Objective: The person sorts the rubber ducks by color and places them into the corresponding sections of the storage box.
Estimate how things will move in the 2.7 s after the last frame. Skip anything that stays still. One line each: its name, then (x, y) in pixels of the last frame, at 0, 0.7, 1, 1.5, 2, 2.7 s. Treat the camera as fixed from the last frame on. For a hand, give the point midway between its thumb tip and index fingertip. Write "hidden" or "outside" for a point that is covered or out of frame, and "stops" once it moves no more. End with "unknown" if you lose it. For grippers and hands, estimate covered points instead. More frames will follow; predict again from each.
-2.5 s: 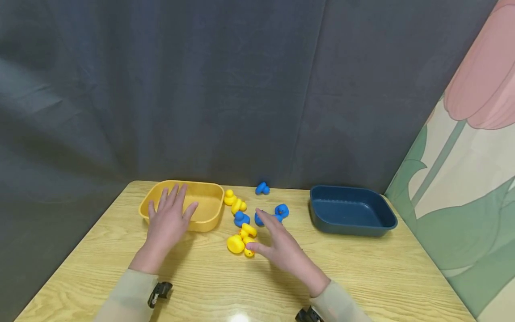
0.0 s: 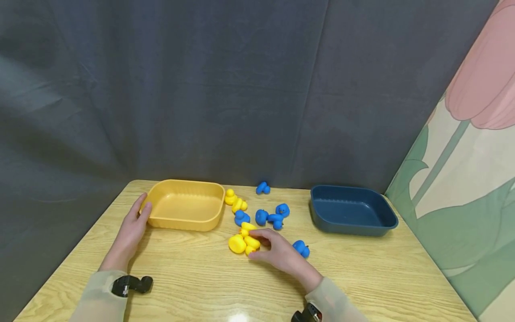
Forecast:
yellow rubber duck: (252, 245) (253, 246) (253, 244) (250, 235) (242, 222) (227, 213)
right hand: (254, 244) (254, 244) (255, 243) (254, 235) (248, 223) (232, 214)

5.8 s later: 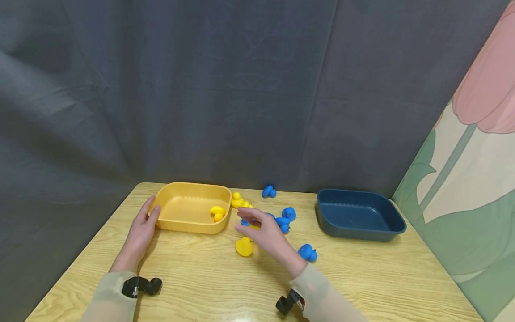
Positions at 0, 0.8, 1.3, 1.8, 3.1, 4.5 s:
yellow rubber duck: hidden (255, 231) (255, 231) (255, 232) (255, 232) (239, 212)
right hand: (243, 217) (255, 228) (259, 231) (261, 232) (262, 228) (248, 208)

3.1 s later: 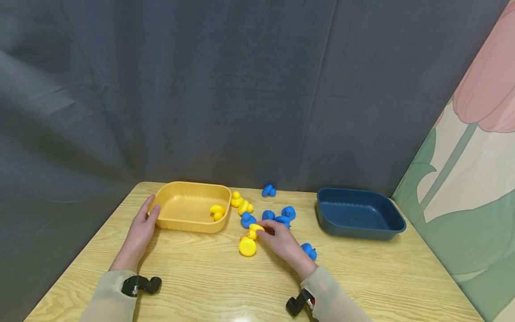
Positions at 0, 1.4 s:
yellow rubber duck: (255, 231) (239, 211)
right hand: (261, 227) (248, 207)

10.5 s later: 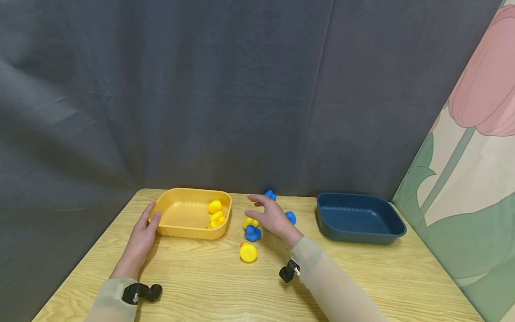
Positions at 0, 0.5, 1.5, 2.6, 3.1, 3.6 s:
yellow rubber duck: (250, 223) (250, 223) (249, 221) (249, 220) (248, 213) (238, 206)
right hand: (252, 204) (256, 209) (254, 214) (254, 215) (254, 208) (245, 202)

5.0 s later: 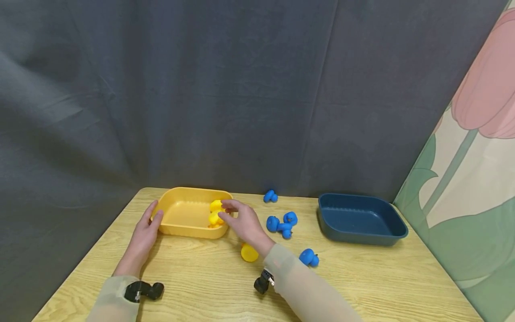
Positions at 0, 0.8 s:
right hand: (226, 208) (241, 210)

